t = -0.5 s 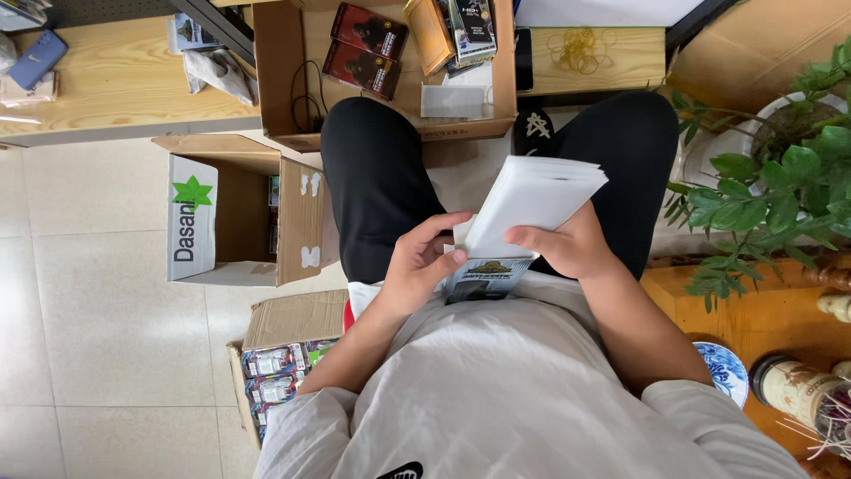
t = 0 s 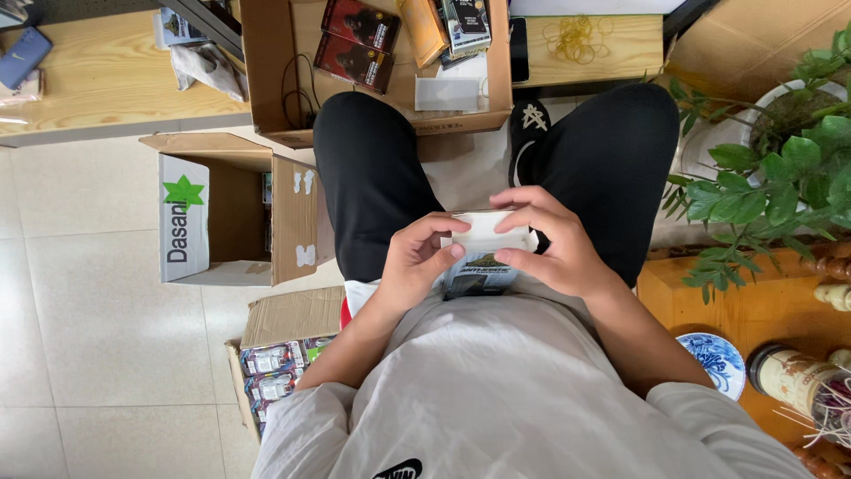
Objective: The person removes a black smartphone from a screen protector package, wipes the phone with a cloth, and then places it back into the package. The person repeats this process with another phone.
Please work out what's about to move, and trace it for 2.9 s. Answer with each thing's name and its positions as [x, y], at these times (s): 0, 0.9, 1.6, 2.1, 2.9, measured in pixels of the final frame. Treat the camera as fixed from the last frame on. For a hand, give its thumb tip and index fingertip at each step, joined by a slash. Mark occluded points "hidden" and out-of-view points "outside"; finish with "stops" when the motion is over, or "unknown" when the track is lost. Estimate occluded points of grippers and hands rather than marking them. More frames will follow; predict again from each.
left hand: [464, 247]/[467, 228] [461, 236]/[461, 222] [448, 239]/[443, 230] [466, 244]/[453, 236] [469, 246]/[470, 237]
right hand: [493, 254]/[496, 228] [515, 236]/[529, 208] [517, 230]/[513, 222] [518, 231]/[515, 223] [509, 227]/[507, 221]

